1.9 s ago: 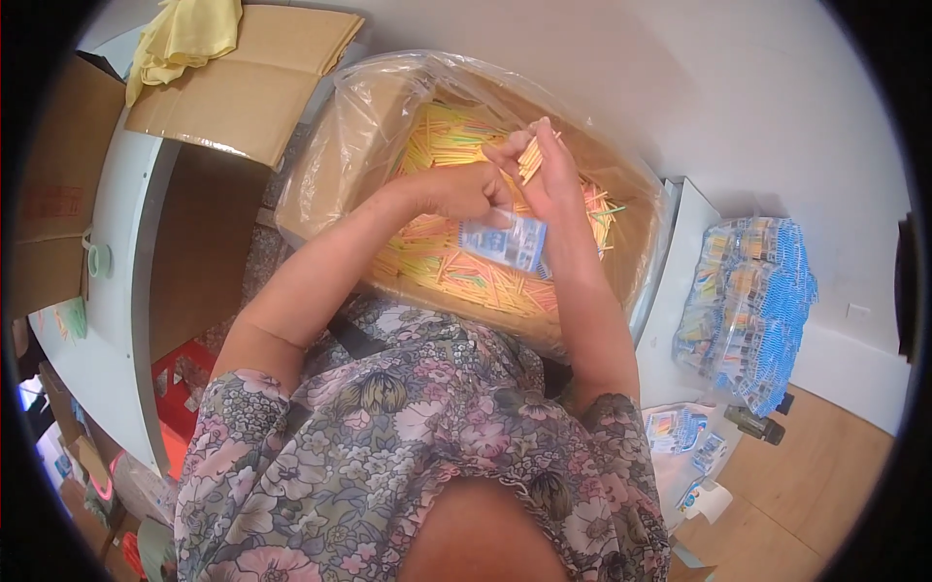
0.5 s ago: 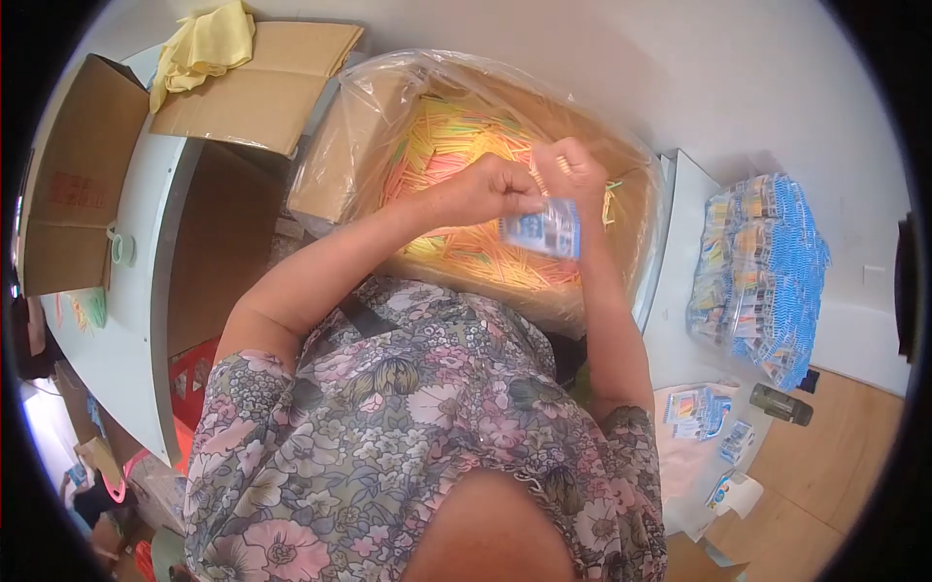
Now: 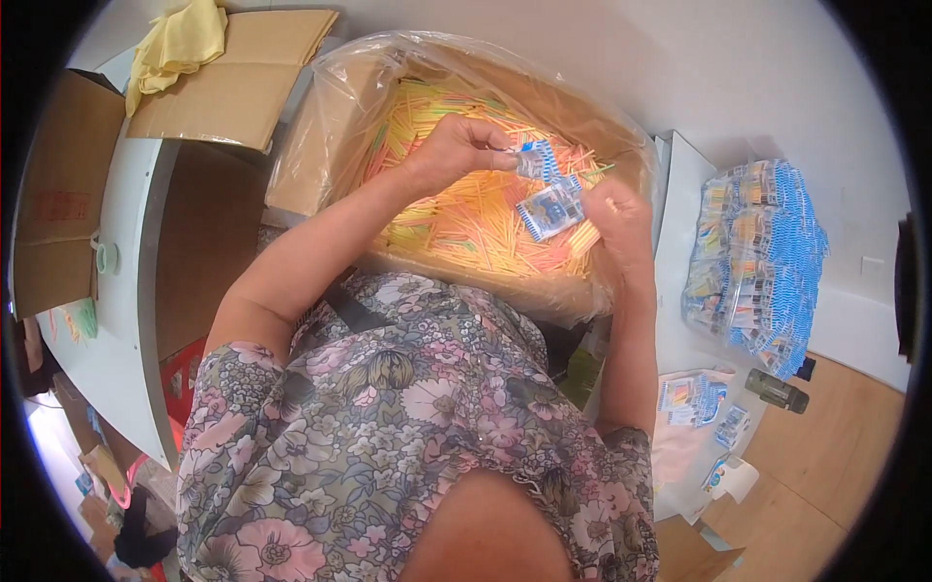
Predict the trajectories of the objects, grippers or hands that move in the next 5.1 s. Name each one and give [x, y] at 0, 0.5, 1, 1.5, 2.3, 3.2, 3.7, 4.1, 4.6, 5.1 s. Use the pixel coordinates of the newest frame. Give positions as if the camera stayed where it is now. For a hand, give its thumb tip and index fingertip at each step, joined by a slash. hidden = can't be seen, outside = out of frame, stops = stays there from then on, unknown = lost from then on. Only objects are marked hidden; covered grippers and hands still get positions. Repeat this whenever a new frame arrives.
blue and clear plastic packet: [533, 160] [532, 175] [548, 190] [675, 392] [683, 381] [694, 392] stops
blue and clear plastic packet: [550, 210] [550, 210] [550, 210] [550, 210] [548, 168] [454, 51] [472, 57] [490, 172] [509, 180] [517, 162]
bunch of colorful thin straws: [585, 236] [561, 169] hidden hidden hidden hidden hidden hidden hidden hidden
bunch of colorful thin straws: hidden hidden hidden hidden hidden hidden [489, 144] [515, 131] [533, 130] hidden
left hand: [512, 162]/[516, 155] [513, 179]/[523, 172] [518, 179]/[521, 181] [499, 181]/[498, 174] [540, 150]/[538, 142] [435, 45]/[441, 55] [457, 57]/[464, 61] [489, 158]/[484, 160] [509, 173]/[502, 172] [507, 152]/[510, 155]
right hand: [581, 194]/[587, 209] [568, 132]/[573, 152] [543, 193]/[560, 178] [684, 390]/[701, 391] [703, 367]/[718, 366] [494, 154]/[501, 147] [500, 151]/[502, 147] [507, 142]/[520, 149] [512, 115]/[525, 123] [522, 243]/[535, 240]

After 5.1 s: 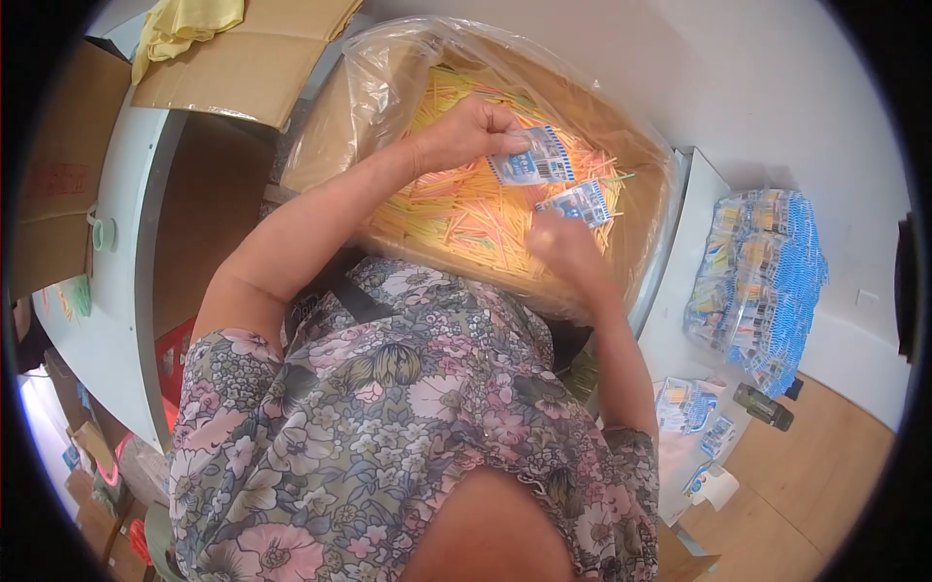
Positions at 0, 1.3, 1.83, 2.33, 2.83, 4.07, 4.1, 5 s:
blue and clear plastic packet: [530, 157] [537, 159] [638, 310] [671, 380] [671, 380] [676, 392] stops
blue and clear plastic packet: [574, 207] [574, 207] [574, 207] [574, 207] [575, 187] [530, 58] [519, 50] [502, 56]
left hand: [521, 147]/[523, 150] [529, 155]/[532, 158] [517, 160]/[515, 149] [546, 185]/[539, 160] [558, 161]/[551, 151] [512, 47]/[518, 59] [500, 35]/[506, 48] [487, 39]/[498, 48]
right hand: [528, 236]/[540, 235] [557, 137]/[569, 143] [639, 307]/[650, 287] [677, 378]/[694, 377] [683, 374]/[695, 372] [588, 194]/[602, 206] [590, 192]/[605, 205] [526, 111]/[531, 109]

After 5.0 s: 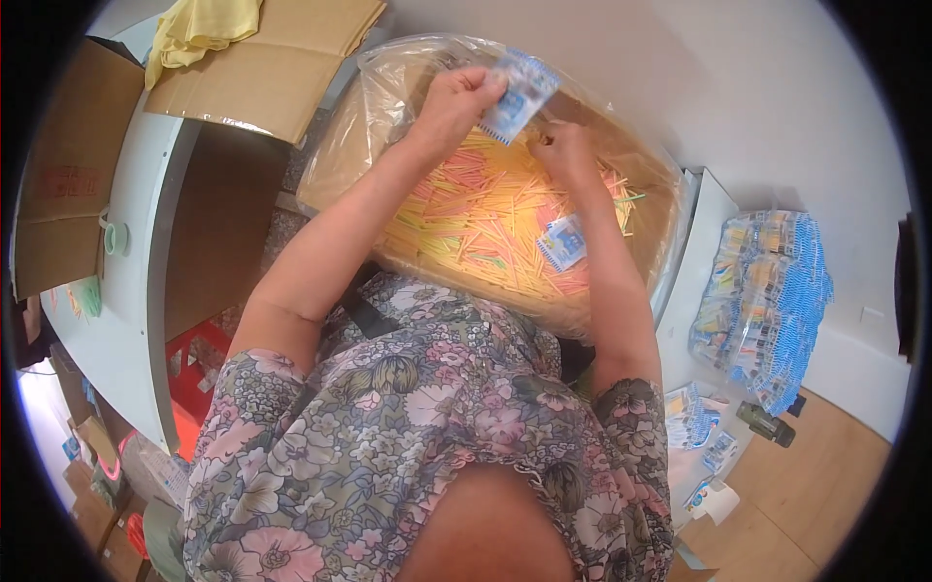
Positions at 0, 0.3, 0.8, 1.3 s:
blue and clear plastic packet: [517, 97] [537, 204] [539, 208] [558, 182]
bunch of colorful thin straws: [540, 137] [551, 143] [569, 164] [602, 238]
left hand: [499, 73]/[509, 81] [541, 190]/[538, 194] [548, 195]/[538, 195] [541, 182]/[549, 175]
right hand: [536, 141]/[541, 139] [544, 152]/[541, 148] [562, 144]/[570, 156] [594, 210]/[601, 217]

